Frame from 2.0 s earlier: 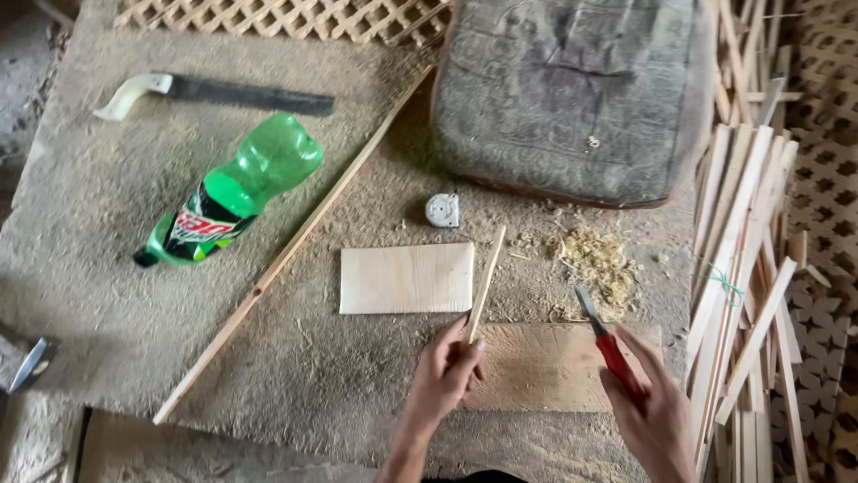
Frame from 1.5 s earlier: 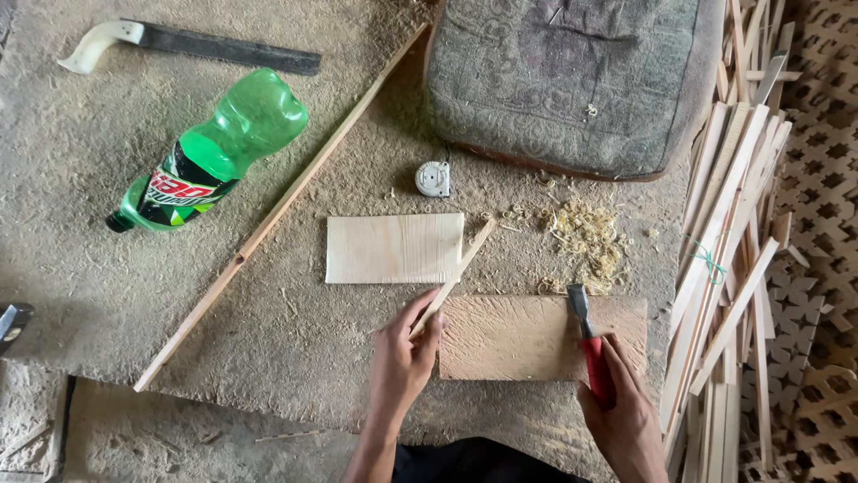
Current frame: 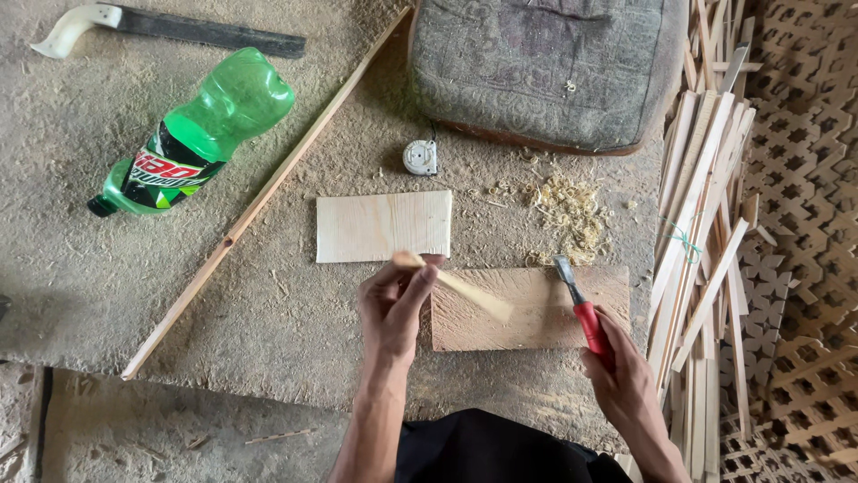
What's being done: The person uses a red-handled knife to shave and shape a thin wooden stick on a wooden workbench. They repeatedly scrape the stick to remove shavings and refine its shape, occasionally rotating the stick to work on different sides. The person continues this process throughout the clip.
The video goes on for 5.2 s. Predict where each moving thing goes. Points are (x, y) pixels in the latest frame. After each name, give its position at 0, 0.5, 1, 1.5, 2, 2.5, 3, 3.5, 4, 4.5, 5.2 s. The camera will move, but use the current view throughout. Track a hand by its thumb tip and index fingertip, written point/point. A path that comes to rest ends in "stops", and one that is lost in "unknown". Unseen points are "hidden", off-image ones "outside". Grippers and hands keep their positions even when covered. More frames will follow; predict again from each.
short thin wooden stick: (456, 284) (498, 315) (501, 312) (522, 279) (517, 274) (520, 281) (507, 280) (512, 278) stops
red-handled knife: (583, 311) (591, 310) (585, 309) (546, 297) (599, 286) (556, 291) (543, 290) (544, 287) (536, 297) (529, 290) (532, 287)
left hand: (432, 274)/(436, 282) (503, 264)/(459, 220) (505, 402)/(513, 321) (532, 328)/(523, 285) (563, 340)/(557, 311) (545, 334)/(529, 287) (522, 304)/(499, 266) (523, 294)/(509, 262) (512, 296)/(509, 263) stops
right hand: (587, 356)/(597, 309) (605, 351)/(605, 313) (577, 350)/(600, 306) (557, 330)/(555, 292) (609, 311)/(611, 279) (565, 329)/(565, 290) (550, 325)/(546, 288) (554, 325)/(551, 285) (540, 339)/(540, 299) (523, 332)/(528, 292) (531, 331)/(531, 292)

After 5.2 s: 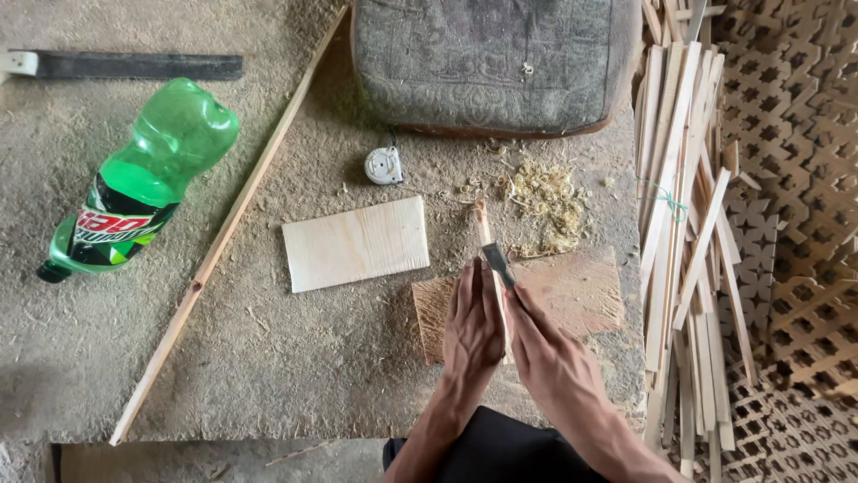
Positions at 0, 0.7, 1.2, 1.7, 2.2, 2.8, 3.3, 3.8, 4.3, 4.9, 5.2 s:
red-handled knife: (511, 290) (507, 277) (513, 274) (519, 304) (512, 260) (512, 291) (510, 255) (509, 289) (508, 278) (516, 294) (515, 275)
left hand: (497, 301)/(488, 268) (499, 301)/(491, 269) (504, 302)/(485, 270) (492, 296)/(478, 267) (487, 289)/(479, 264) (488, 294)/(470, 265) (493, 291)/(478, 260) (488, 288)/(477, 262) (500, 291)/(483, 262) stops
right hand: (516, 335)/(510, 296) (514, 313)/(504, 275) (517, 306)/(511, 265) (528, 342)/(520, 303) (517, 291)/(509, 260) (522, 331)/(515, 293) (515, 282)/(502, 256) (516, 317)/(500, 291) (508, 303)/(498, 276) (516, 323)/(506, 294) (516, 303)/(506, 273)

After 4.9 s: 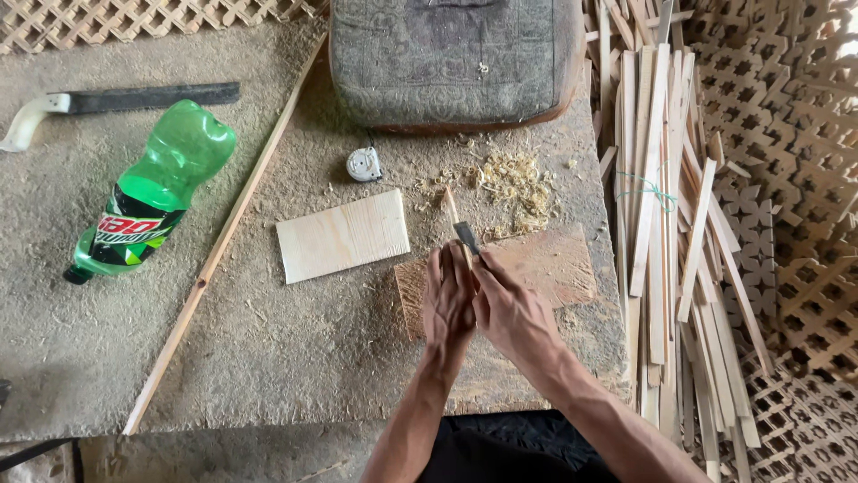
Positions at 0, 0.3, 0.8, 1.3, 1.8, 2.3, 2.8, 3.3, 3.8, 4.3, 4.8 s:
red-handled knife: (483, 266) (482, 251) (486, 233) (492, 259) (476, 246) (480, 249) (480, 254) (479, 248) (478, 250) (472, 224) (479, 249)
left hand: (471, 272)/(457, 250) (473, 270)/(460, 249) (467, 272)/(453, 246) (469, 260)/(447, 238) (469, 260)/(459, 248) (454, 259)/(447, 244) (459, 261)/(443, 243) (459, 262)/(450, 249) (461, 261)/(450, 249) stops
right hand: (484, 292)/(474, 268) (485, 276)/(475, 249) (491, 257)/(475, 235) (499, 290)/(491, 255) (484, 274)/(474, 247) (489, 276)/(480, 250) (487, 289)/(479, 260) (481, 271)/(470, 250) (482, 276)/(468, 256) (477, 246)/(465, 230) (489, 272)/(474, 258)

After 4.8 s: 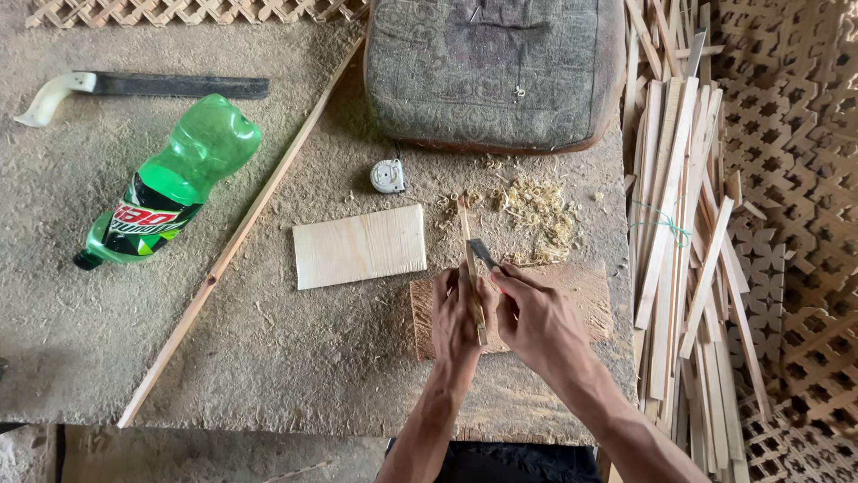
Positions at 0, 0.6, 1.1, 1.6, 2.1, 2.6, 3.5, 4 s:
red-handled knife: (500, 278) (491, 269) (496, 274) (497, 256) (511, 250) (500, 271) (490, 222) (497, 258)
right hand: (508, 302)/(493, 285) (493, 294)/(481, 277) (503, 301)/(491, 281) (493, 277)/(481, 256) (510, 274)/(522, 231) (509, 306)/(503, 273) (489, 240)/(486, 222) (504, 291)/(497, 264)

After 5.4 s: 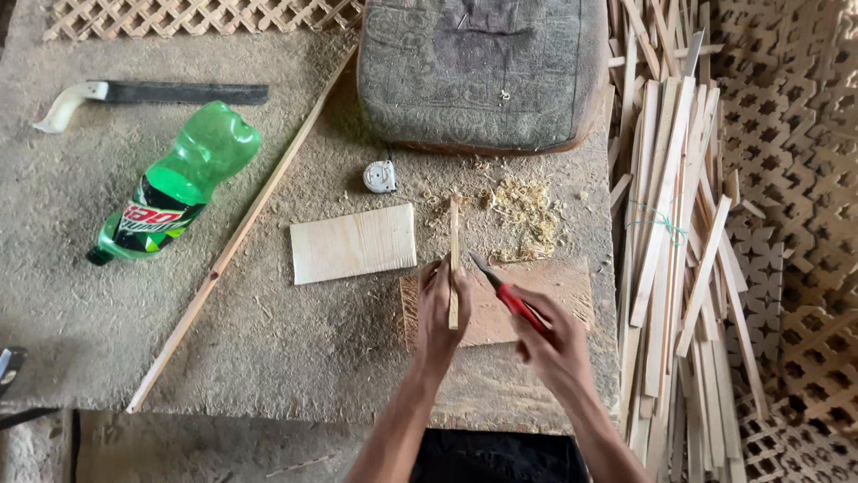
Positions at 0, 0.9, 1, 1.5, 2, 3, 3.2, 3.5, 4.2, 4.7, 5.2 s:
short thin wooden stick: (454, 263) (462, 277) (457, 273) (494, 249) (499, 249) (505, 246) (510, 248) (498, 256) stops
red-handled knife: (508, 295) (572, 337) (572, 333) (585, 262) (552, 240) (548, 239) (557, 234) (534, 257) (558, 238) (548, 253) (542, 256)
left hand: (460, 279)/(455, 262) (464, 283)/(471, 268) (461, 277)/(465, 262) (506, 260)/(500, 262) (509, 259)/(507, 266) (520, 258)/(511, 275) (526, 265)/(506, 281) (503, 264)/(500, 278) (514, 265)/(506, 281) (514, 266)/(506, 283) (512, 263)/(507, 272)
right hand: (512, 322)/(510, 291) (586, 363)/(603, 339) (589, 342)/(594, 323) (619, 197)/(607, 222) (565, 170)/(556, 189) (546, 178)/(537, 197) (556, 174)/(545, 190) (532, 211)/(523, 225) (574, 179)/(560, 191) (559, 198)/(548, 213) (543, 206)/(532, 222)

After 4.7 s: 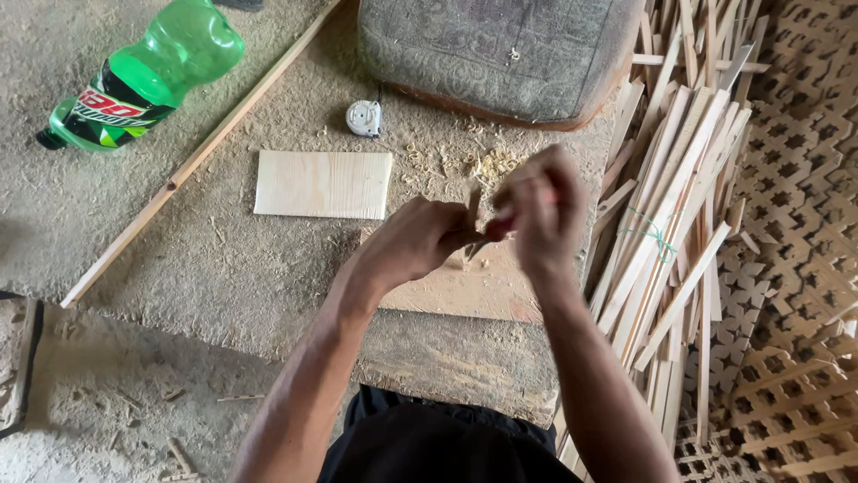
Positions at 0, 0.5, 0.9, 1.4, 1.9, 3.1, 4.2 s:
short thin wooden stick: (471, 223) (464, 222) (468, 223) (468, 228) (467, 223) (454, 216) (489, 245)
red-handled knife: (504, 225) (495, 227) (495, 221) (488, 232) (510, 235) (513, 230) (552, 254)
left hand: (472, 235)/(461, 253) (470, 233)/(464, 241) (474, 243)/(467, 253) (467, 245)/(464, 252) (469, 249)/(471, 248) (474, 235)/(449, 162) (494, 219)/(509, 191)
right hand: (528, 167)/(514, 182) (508, 171)/(493, 187) (506, 165)/(493, 182) (490, 183)/(481, 193) (545, 182)/(529, 196) (549, 177)/(538, 194) (644, 189)/(614, 215)

